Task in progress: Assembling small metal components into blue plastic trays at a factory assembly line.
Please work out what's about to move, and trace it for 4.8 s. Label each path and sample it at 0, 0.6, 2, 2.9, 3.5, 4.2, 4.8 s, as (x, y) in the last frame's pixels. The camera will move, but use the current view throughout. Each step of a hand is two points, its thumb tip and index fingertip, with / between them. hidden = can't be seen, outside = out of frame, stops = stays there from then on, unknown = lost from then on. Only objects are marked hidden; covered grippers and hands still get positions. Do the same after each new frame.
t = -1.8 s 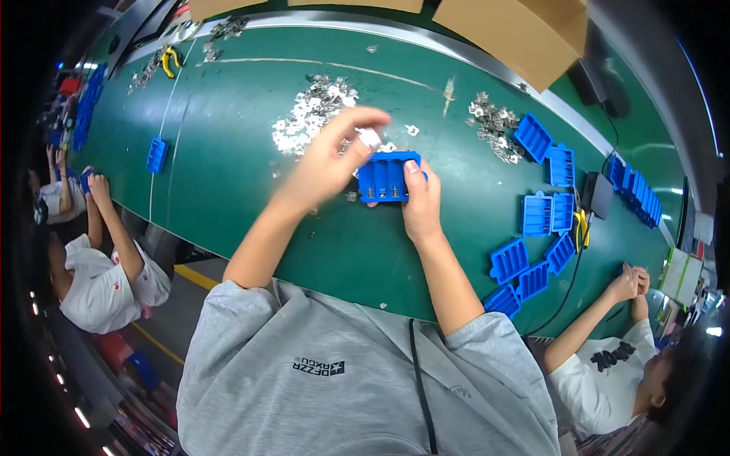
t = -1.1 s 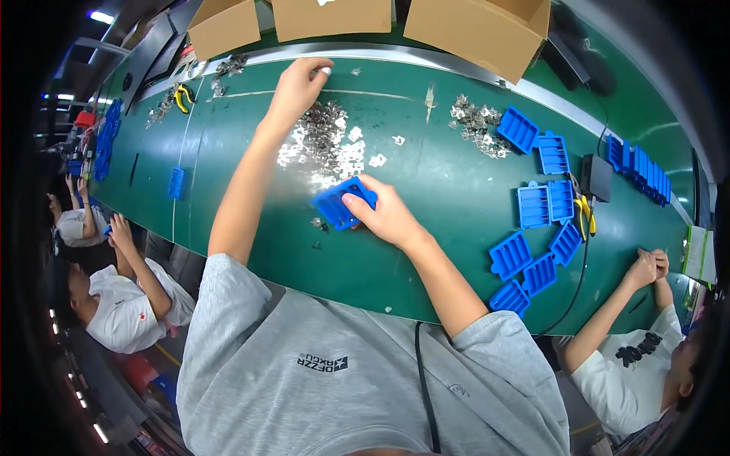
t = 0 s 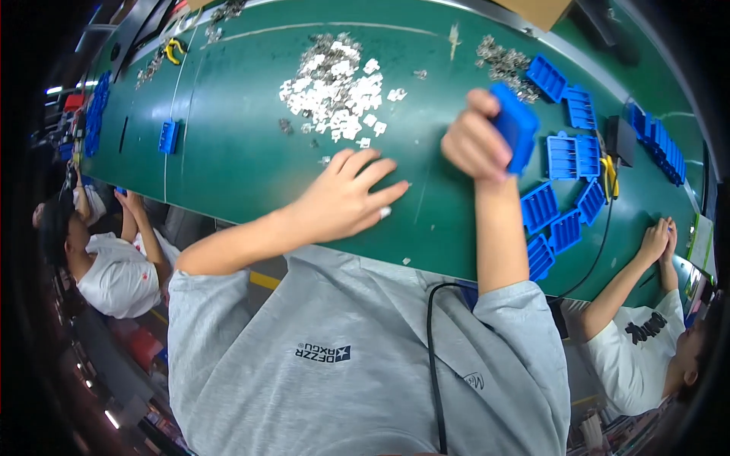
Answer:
blue plastic battery tray: (514, 125) (449, 100) (416, 97) (397, 110) (396, 112) (392, 107) (388, 109)
left hand: (381, 212)/(403, 186) (339, 248)/(347, 244) (377, 96)/(379, 89) (355, 98)/(360, 84) (356, 99)/(364, 86) (363, 93)/(380, 89) (362, 93)/(379, 90)
right hand: (536, 111)/(499, 110) (469, 78)/(433, 90) (432, 84)/(416, 82) (411, 97)/(399, 97) (406, 99)/(394, 99) (399, 110)/(398, 93) (392, 119)/(398, 96)

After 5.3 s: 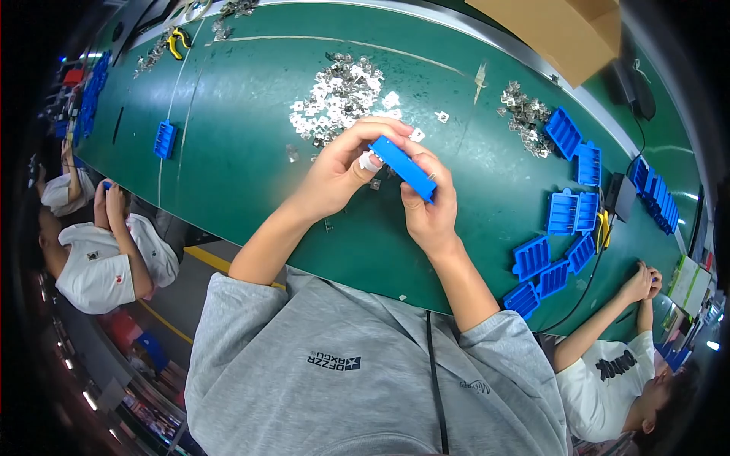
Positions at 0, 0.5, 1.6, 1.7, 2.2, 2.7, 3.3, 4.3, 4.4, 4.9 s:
blue plastic battery tray: (403, 169) (396, 172) (471, 133) (472, 134) (470, 133) (457, 137) (439, 139) (450, 146) stops
small metal contact plate: hidden hidden hidden hidden hidden hidden hidden (238, 24) (264, 31) (422, 121)
left hand: (376, 161)/(398, 141) (374, 162)/(392, 148) (243, 87)/(290, 87) (247, 90)/(290, 95) (331, 99)/(337, 89) (341, 107)/(350, 97) (334, 102)/(335, 92) (243, 32)/(241, 31) (265, 37)/(267, 34) (410, 130)/(418, 116)
right hand: (395, 184)/(411, 156) (386, 193)/(400, 162) (501, 132)/(471, 115) (500, 132)/(471, 114) (496, 131)/(467, 113) (482, 134)/(461, 120) (483, 135)/(440, 118) (484, 135)/(444, 124) (481, 135)/(444, 124) (467, 142)/(450, 123)

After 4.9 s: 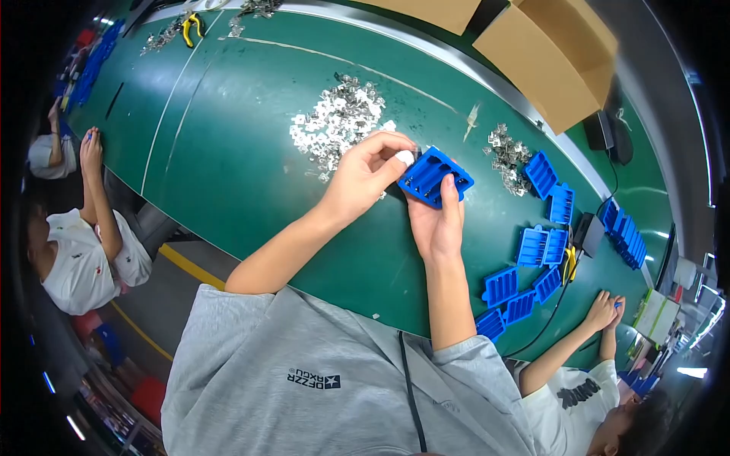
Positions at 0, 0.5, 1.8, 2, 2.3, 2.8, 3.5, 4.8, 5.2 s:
blue plastic battery tray: (435, 178) (442, 176) (407, 189) (412, 193) (423, 202) (434, 213) (143, 90) stops
blue plastic battery tray: hidden hidden hidden hidden hidden hidden (505, 225) (438, 170) (427, 171)
small metal contact plate: (416, 152) (410, 157) (401, 154) (402, 156) hidden hidden hidden hidden hidden
left hand: (405, 159)/(413, 147) (392, 160)/(404, 143) (390, 153)/(399, 146) (391, 155)/(401, 149) (401, 170)/(406, 149) (409, 187)/(409, 172) (202, 150)/(196, 139) (399, 185)/(412, 166) (347, 111)/(351, 98)
right hand: (455, 176)/(440, 156) (457, 173)/(439, 158) (439, 170)/(404, 159) (438, 171)/(405, 160) (436, 176)/(416, 161) (422, 184)/(425, 177) (405, 185)/(405, 159) (447, 180)/(415, 150) (434, 174)/(420, 147)

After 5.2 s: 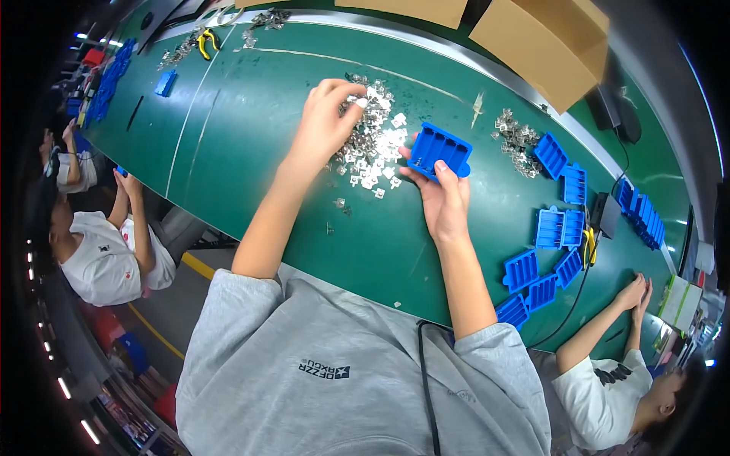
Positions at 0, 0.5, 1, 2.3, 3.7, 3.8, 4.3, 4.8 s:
blue plastic battery tray: (439, 154) (446, 159) (440, 157) (442, 157) (414, 181) (414, 182) (414, 181) (417, 166)
left hand: (362, 107)/(366, 95) (376, 111)/(381, 102) (405, 150)/(402, 142) (391, 141)/(395, 134) (412, 165)/(420, 152) (414, 168)/(422, 154) (407, 161)/(416, 148) (254, 40)/(250, 39)
right hand: (446, 157)/(433, 136) (453, 152)/(432, 136) (452, 153)/(423, 143) (451, 152)/(430, 139) (436, 162)/(418, 157) (437, 162)/(416, 161) (438, 159)/(416, 165) (440, 150)/(413, 150)

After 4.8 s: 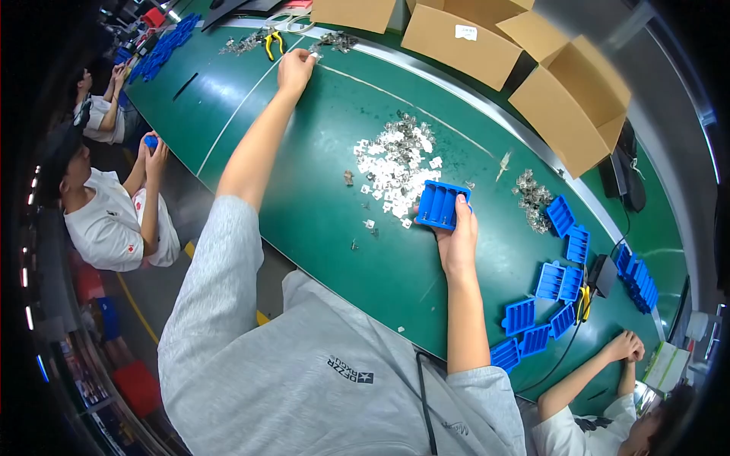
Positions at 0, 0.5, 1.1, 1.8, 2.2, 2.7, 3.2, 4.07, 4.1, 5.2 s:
blue plastic battery tray: (443, 205) (440, 206) (445, 210) (448, 208) (449, 212) (437, 210) (434, 212) (433, 211) (432, 211) (424, 210)
left hand: (313, 56)/(309, 54) (318, 54)/(317, 52) (416, 182)/(425, 171) (351, 106)/(348, 90) (413, 189)/(422, 185) (418, 183)/(428, 175) (423, 195)/(433, 188) (420, 191)/(431, 182) (420, 192)/(432, 183) (411, 183)/(420, 174)
right hand: (464, 195)/(440, 191) (461, 195)/(437, 191) (461, 203)/(451, 187) (459, 199)/(449, 188) (456, 206)/(457, 193) (454, 199)/(439, 192) (447, 201)/(435, 194) (439, 202)/(430, 197) (438, 202)/(430, 197) (427, 197)/(421, 193)

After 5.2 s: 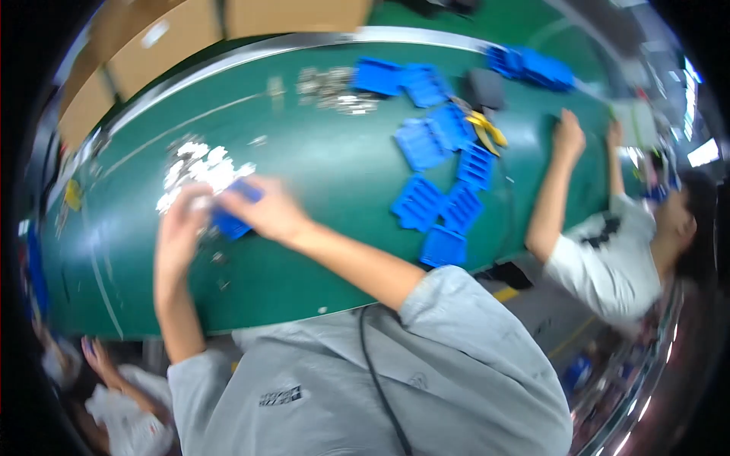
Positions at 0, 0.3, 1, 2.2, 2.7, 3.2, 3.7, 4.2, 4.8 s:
blue plastic battery tray: (236, 209) (226, 230) (226, 232) (262, 171) (254, 177) (311, 120) (305, 124) (277, 145) (271, 152)
left hand: (205, 203)/(208, 185) (260, 122)/(268, 106) (265, 109)/(263, 107) (229, 189)/(227, 174) (218, 189)/(220, 177) (192, 189)/(193, 177) (211, 162)/(210, 148) (207, 157)/(209, 146) (214, 167)/(214, 158)
right hand: (223, 200)/(224, 197) (215, 228)/(225, 225) (212, 233)/(222, 225) (265, 151)/(254, 150) (258, 155)/(240, 164) (324, 103)/(301, 100) (319, 106)/(298, 105) (286, 126)/(262, 131) (281, 131)/(254, 141)

